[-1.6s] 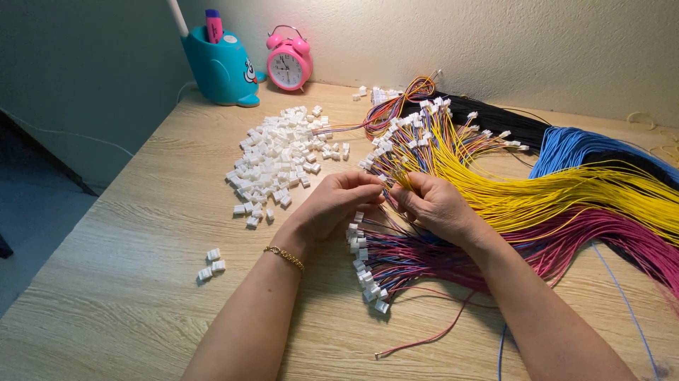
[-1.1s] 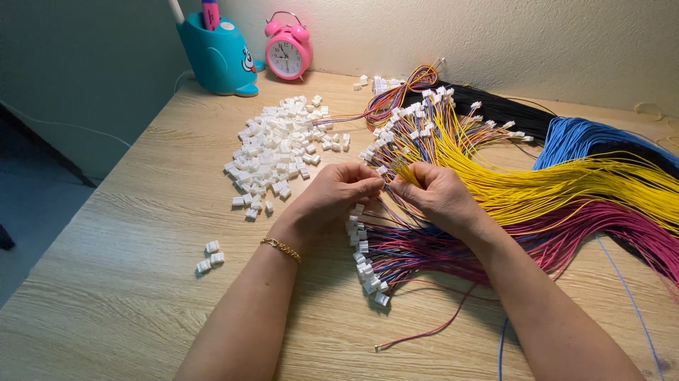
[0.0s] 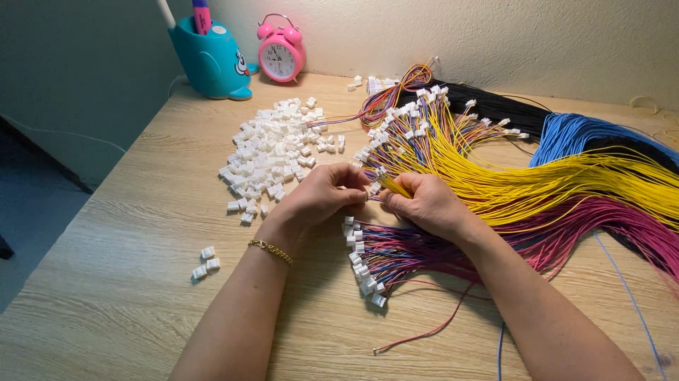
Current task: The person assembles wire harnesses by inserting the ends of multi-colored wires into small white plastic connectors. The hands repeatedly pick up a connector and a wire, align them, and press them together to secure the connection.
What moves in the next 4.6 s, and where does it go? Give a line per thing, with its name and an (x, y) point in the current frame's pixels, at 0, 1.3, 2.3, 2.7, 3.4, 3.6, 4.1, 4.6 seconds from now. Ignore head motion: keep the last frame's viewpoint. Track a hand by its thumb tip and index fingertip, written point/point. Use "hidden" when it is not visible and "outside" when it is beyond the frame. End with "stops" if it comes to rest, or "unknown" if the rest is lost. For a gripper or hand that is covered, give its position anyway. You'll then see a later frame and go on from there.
left hand: (368, 200)/(371, 186) (369, 196)/(372, 176) (370, 189)/(372, 175) (365, 196)/(368, 182) (369, 193)/(374, 185) (372, 187)/(374, 180) (370, 187)/(376, 183) (366, 184)/(373, 179)
right hand: (385, 199)/(388, 205) (387, 199)/(386, 197) (383, 181)/(380, 187) (379, 191)/(378, 199) (375, 192)/(379, 208) (377, 192)/(379, 205) (378, 194)/(379, 197) (382, 192)/(384, 197)

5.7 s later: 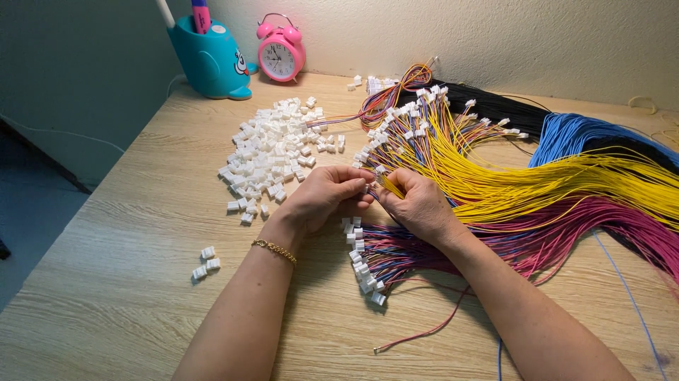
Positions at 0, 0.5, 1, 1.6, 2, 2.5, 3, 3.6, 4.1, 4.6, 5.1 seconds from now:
white connector with colored wires: (370, 186) (375, 181) (375, 181) (380, 178) (379, 173) (372, 181) (372, 181) hidden hidden hidden hidden
white connector with colored wires: hidden hidden hidden hidden hidden (349, 226) (350, 219) (368, 186) (369, 187) (374, 187) (376, 185)
left hand: (365, 184)/(373, 178) (376, 184)/(378, 179) (371, 177)/(374, 169) (380, 172)/(380, 168) (380, 175)/(380, 175) (354, 219)/(362, 215) (346, 219)/(353, 212) (370, 193)/(376, 178) stops

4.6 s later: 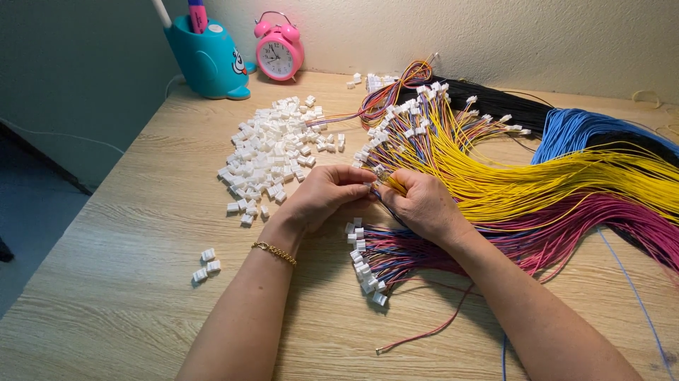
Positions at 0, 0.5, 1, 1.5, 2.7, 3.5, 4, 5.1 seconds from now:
white connector with colored wires: (373, 186) (376, 184) (378, 175) (380, 174) (367, 186) hidden hidden hidden
white connector with colored wires: hidden hidden hidden hidden hidden (360, 217) (371, 198) (375, 197)
left hand: (370, 192)/(377, 176) (372, 191)/(380, 177) (374, 187)/(379, 174) (379, 176)/(378, 165) (372, 181)/(369, 162) (364, 221)/(367, 214) (371, 198)/(375, 191) (376, 198)/(377, 191)
right hand: (387, 190)/(387, 194) (387, 192)/(388, 194) (383, 183)/(383, 193) (377, 180)/(382, 191) (379, 206)/(371, 204) (375, 194)/(375, 200) (390, 200)/(389, 201) (388, 200)/(386, 198)

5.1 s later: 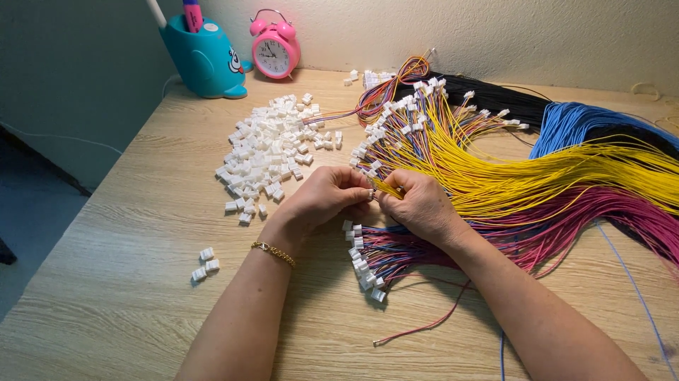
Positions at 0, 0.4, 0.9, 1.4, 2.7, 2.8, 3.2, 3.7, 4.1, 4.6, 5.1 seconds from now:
white connector with colored wires: (371, 194) (372, 175) (376, 177) (373, 169) (366, 182) (366, 182) (366, 182) hidden hidden hidden hidden
white connector with colored wires: hidden hidden hidden hidden (345, 220) (345, 220) (347, 222) (363, 194) (364, 187) (369, 181) (366, 176)
left hand: (373, 195)/(373, 188) (371, 181)/(372, 173) (375, 180)/(376, 169) (376, 167)/(379, 167) (359, 196)/(362, 187) (351, 216)/(357, 205) (345, 230)/(351, 226) (359, 192)/(367, 184) (362, 185)/(365, 183) (371, 178)/(374, 175) (368, 185)/(370, 168)
right hand: (385, 197)/(382, 195) (388, 171)/(387, 178) (375, 176)/(379, 198) (381, 174)/(379, 190) (375, 184)/(377, 189) (376, 188)/(380, 194) (378, 190)/(382, 200) (381, 187)/(383, 194) (380, 185)/(383, 194) (380, 180)/(383, 189) (385, 184)/(390, 190)

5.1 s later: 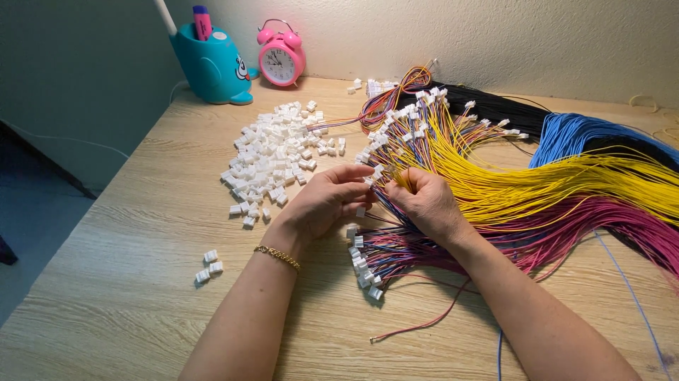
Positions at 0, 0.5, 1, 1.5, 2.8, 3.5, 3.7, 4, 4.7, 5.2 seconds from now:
white connector with colored wires: (369, 181) (371, 184) (369, 184) (370, 185) (375, 169) (381, 179) (376, 179) (374, 176) (365, 194) hidden
white connector with colored wires: (361, 212) (361, 212) (361, 212) (361, 212) (361, 212) (361, 212) (361, 212) (361, 212) (359, 218) (373, 196)
left hand: (371, 190)/(374, 173) (370, 187)/(375, 175) (368, 189)/(375, 177) (369, 188)/(375, 178) (378, 175)/(376, 159) (390, 180)/(386, 168) (381, 168)/(383, 163) (376, 167)/(378, 168) (359, 224)/(361, 215) (373, 197)/(375, 195)
right hand: (388, 189)/(393, 195) (389, 190)/(394, 195) (388, 190)/(391, 191) (388, 192)/(389, 191) (389, 179)/(392, 189) (380, 185)/(388, 198) (379, 186)/(388, 200) (385, 175)/(388, 191) (374, 193)/(373, 203) (383, 196)/(381, 194)

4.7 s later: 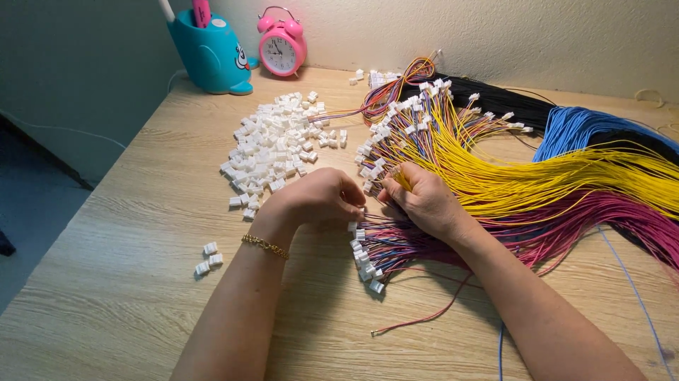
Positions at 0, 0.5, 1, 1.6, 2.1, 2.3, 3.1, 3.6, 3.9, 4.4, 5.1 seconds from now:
white connector with colored wires: (361, 211) (375, 188) (376, 188) (378, 186) (380, 188) (380, 185) (380, 171) (377, 173) (379, 167) (374, 165) hidden
left hand: (360, 217)/(363, 208) (375, 190)/(377, 187) (375, 189)/(378, 186) (375, 187)/(380, 181) (378, 188)/(383, 182) (379, 188)/(382, 181) (378, 177)/(381, 167) (374, 174)/(377, 169) (376, 171)/(378, 169) (374, 174)/(376, 173) (352, 203)/(354, 198)
right hand: (377, 185)/(376, 196) (385, 188)/(383, 186) (387, 189)/(385, 185) (389, 189)/(394, 189) (388, 192)/(388, 188) (386, 192)/(384, 188) (374, 175)/(380, 182) (373, 179)/(378, 185) (377, 176)/(380, 179) (386, 173)/(389, 175) (377, 167)/(380, 178)

